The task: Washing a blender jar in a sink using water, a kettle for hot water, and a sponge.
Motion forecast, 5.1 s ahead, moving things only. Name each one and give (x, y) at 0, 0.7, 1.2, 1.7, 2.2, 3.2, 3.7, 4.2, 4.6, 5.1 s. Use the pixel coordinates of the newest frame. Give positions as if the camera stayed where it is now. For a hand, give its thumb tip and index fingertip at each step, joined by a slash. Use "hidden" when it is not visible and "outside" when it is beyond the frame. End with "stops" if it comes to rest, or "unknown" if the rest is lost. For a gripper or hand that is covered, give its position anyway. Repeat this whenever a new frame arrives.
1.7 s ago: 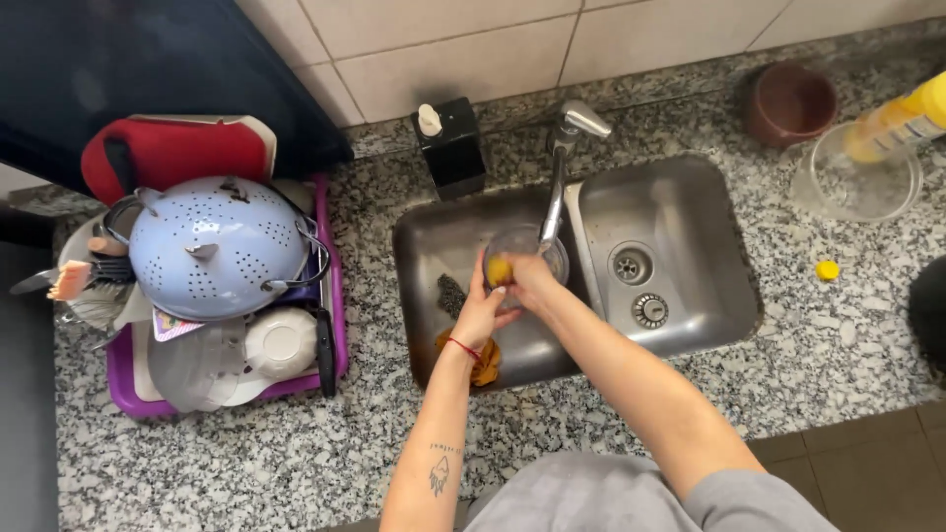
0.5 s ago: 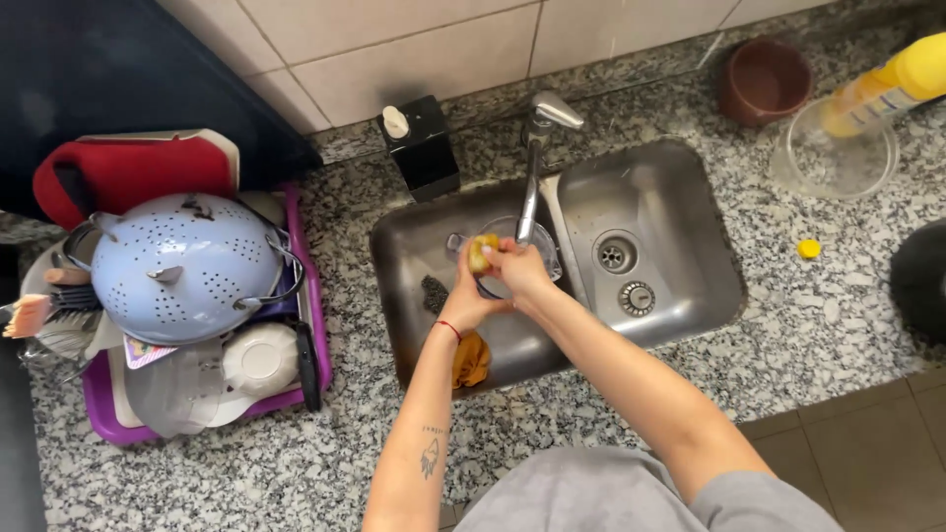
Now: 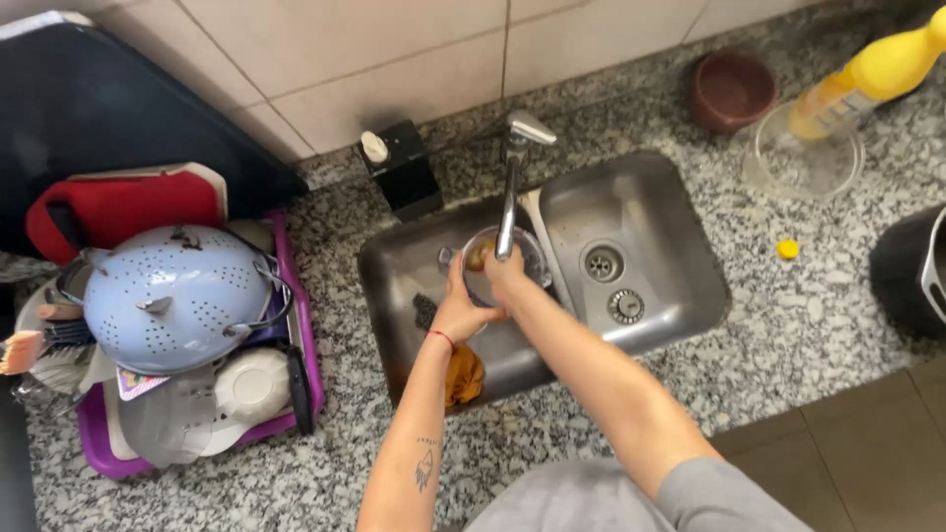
yellow sponge: (477, 257) (479, 274) (465, 267) (460, 278) (462, 265) (468, 266) (453, 264) (467, 254) (478, 246) (482, 255)
left hand: (515, 316)/(463, 255) (519, 316)/(462, 248) (512, 318)/(455, 258) (504, 308)/(449, 260) (510, 306)/(452, 272) (495, 314)/(442, 245) (512, 298)/(450, 245) (506, 315)/(448, 233) (506, 307)/(449, 230) (466, 278)/(456, 244)
right hand: (479, 256)/(490, 254) (482, 282)/(480, 279) (459, 274)/(471, 265) (461, 283)/(463, 270) (462, 270)/(468, 255) (460, 278)/(466, 272) (449, 258)/(456, 244) (477, 287)/(480, 277) (474, 243)/(485, 238) (482, 258)/(488, 240)

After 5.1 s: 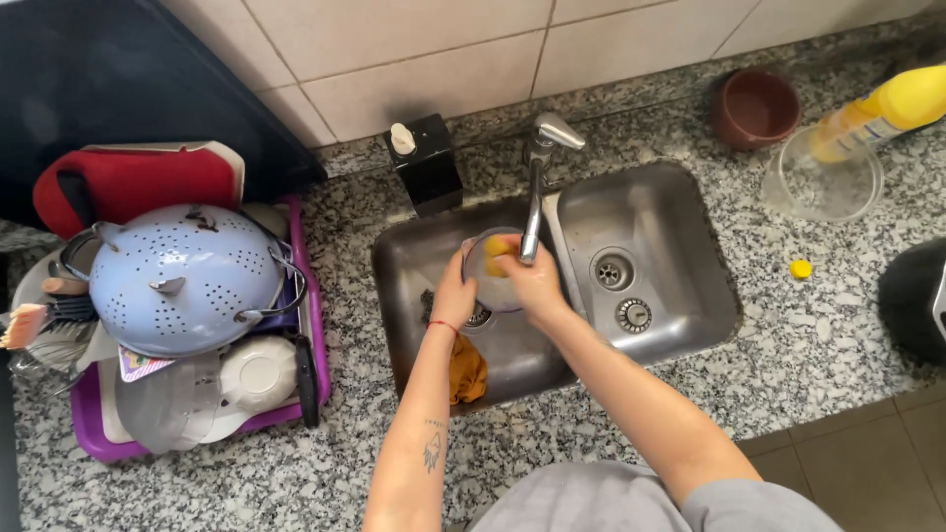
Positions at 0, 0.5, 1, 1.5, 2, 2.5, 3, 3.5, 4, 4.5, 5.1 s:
clear plastic blender jar: (500, 272) (516, 281) (509, 273) (511, 266) (508, 270) (513, 276) (488, 272) (461, 285) (472, 277) (510, 289) (513, 301)
yellow sponge: (497, 253) (509, 228) (548, 251) hidden hidden hidden (526, 290) (525, 304) (523, 318) (522, 332) (522, 332)
left hand: (479, 275)/(470, 240) (490, 248)/(496, 241) (476, 246)/(483, 228) (470, 251)/(477, 230) (475, 249)/(485, 227) (473, 247)/(481, 223) (516, 302)/(516, 295) (488, 295)/(495, 284) (489, 286)/(495, 277) (506, 276)/(506, 271) (496, 252)/(486, 261)
right hand: (497, 256)/(504, 238) (505, 229)/(508, 226) (540, 248)/(541, 240) (504, 258)/(499, 259) (512, 261)/(516, 262) (520, 290)/(522, 295) (535, 275)/(532, 265) (491, 262)/(483, 244) (506, 254)/(499, 251) (518, 304)/(520, 295) (508, 317)/(514, 314)

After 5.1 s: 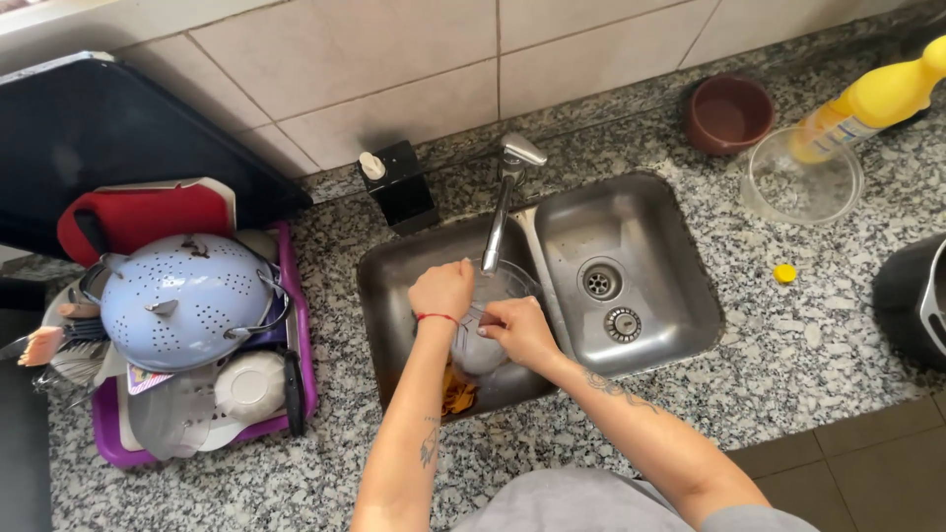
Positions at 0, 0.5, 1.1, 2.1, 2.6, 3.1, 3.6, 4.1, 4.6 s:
clear plastic blender jar: (486, 316) (482, 289) (488, 293) (461, 344) (449, 319) (477, 315) (465, 306) (465, 293) (465, 284)
left hand: (472, 269)/(465, 279) (451, 286)/(449, 267) (484, 280)/(468, 274) (487, 323)/(464, 306) (481, 282)/(467, 288) (477, 260)/(470, 275) (463, 264)/(454, 262) (466, 321)/(481, 310) (469, 283)/(470, 290)
right hand: (477, 331)/(482, 328) (498, 332)/(500, 330) (507, 329)/(509, 326) (471, 283)/(477, 302) (470, 272)/(473, 287) (517, 288)/(505, 299) (512, 281)/(499, 293) (503, 271)/(500, 289) (500, 263)/(499, 278)

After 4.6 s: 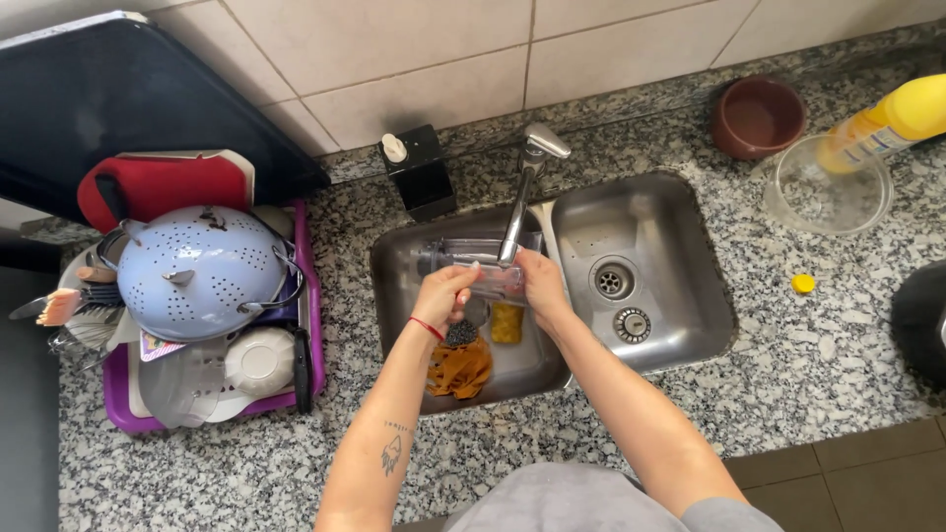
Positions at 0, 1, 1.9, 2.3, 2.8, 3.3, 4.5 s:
clear plastic blender jar: (477, 266) (474, 290) (514, 325) (498, 308) (466, 291) (460, 271) (513, 277)
left hand: (482, 265)/(482, 272) (472, 261)/(475, 252) (542, 262)/(519, 260) (465, 268)/(463, 261) (395, 289)/(392, 282) (431, 290)/(425, 253) (481, 278)/(487, 234)
right hand: (514, 247)/(511, 262) (479, 251)/(492, 290) (553, 309)/(540, 341) (541, 300)/(531, 332) (479, 356)/(486, 336) (518, 316)/(515, 318) (501, 264)/(493, 267)

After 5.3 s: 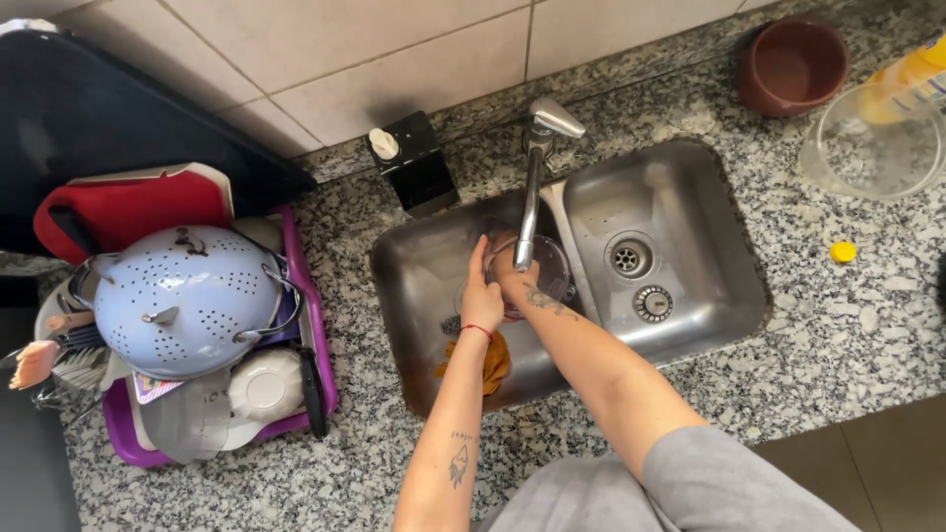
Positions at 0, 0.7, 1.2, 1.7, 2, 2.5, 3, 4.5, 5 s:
clear plastic blender jar: (525, 269) (529, 283) (532, 280) (521, 280) (522, 280) (517, 274) (508, 263) (500, 269) (497, 275)
yellow sponge: hidden hidden hidden (511, 303) (487, 278) (484, 264) (479, 248) hidden hidden
left hand: (492, 294)/(485, 237) (494, 302)/(493, 248) (499, 300)/(504, 249) (486, 299)/(485, 242) (489, 310)/(480, 244) (492, 307)/(467, 248) (493, 292)/(461, 248) (463, 271)/(461, 238) (449, 266)/(444, 255)
right hand: (513, 258)/(509, 261) (521, 281)/(515, 281) (517, 265)/(521, 265) (510, 304)/(514, 301) (505, 273)/(506, 275) (475, 264)/(479, 260) (483, 240)/(482, 244) (527, 325)/(527, 304) (530, 309)/(538, 299)

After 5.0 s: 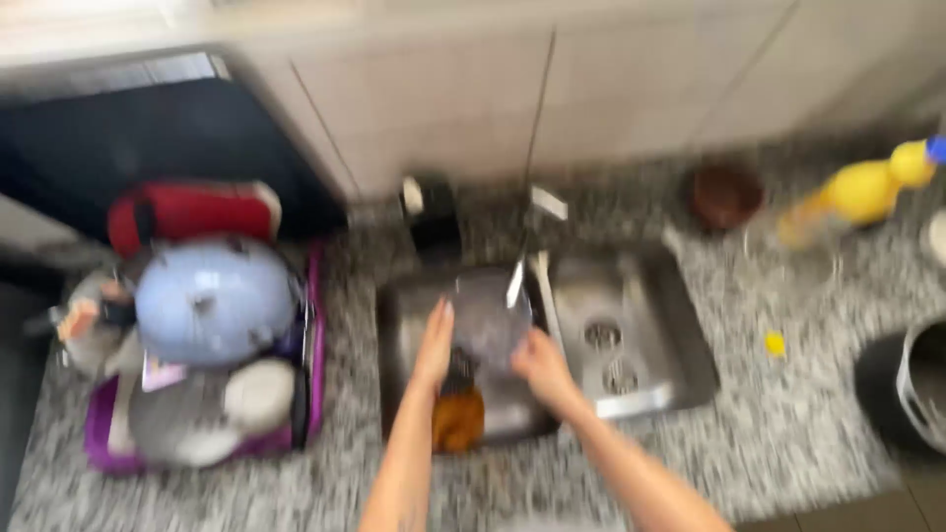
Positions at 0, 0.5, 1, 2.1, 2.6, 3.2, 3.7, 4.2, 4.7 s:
clear plastic blender jar: (488, 318) (490, 328) (482, 324) (473, 373) (508, 393) (454, 337) (507, 331) (516, 346) (474, 343)
left hand: (450, 300)/(445, 294) (407, 349)/(414, 349) (408, 352)/(418, 354) (420, 334)/(431, 325) (481, 356)/(482, 354) (394, 304)/(427, 300) (532, 326)/(509, 288) (517, 268)/(517, 280) (437, 345)/(465, 354)
right hand: (512, 354)/(520, 346) (518, 363)/(515, 342) (506, 361)/(505, 337) (456, 372)/(464, 368) (450, 350)/(481, 357) (477, 311)/(484, 324) (559, 318)/(556, 329) (569, 342)/(567, 356) (495, 333)/(507, 336)

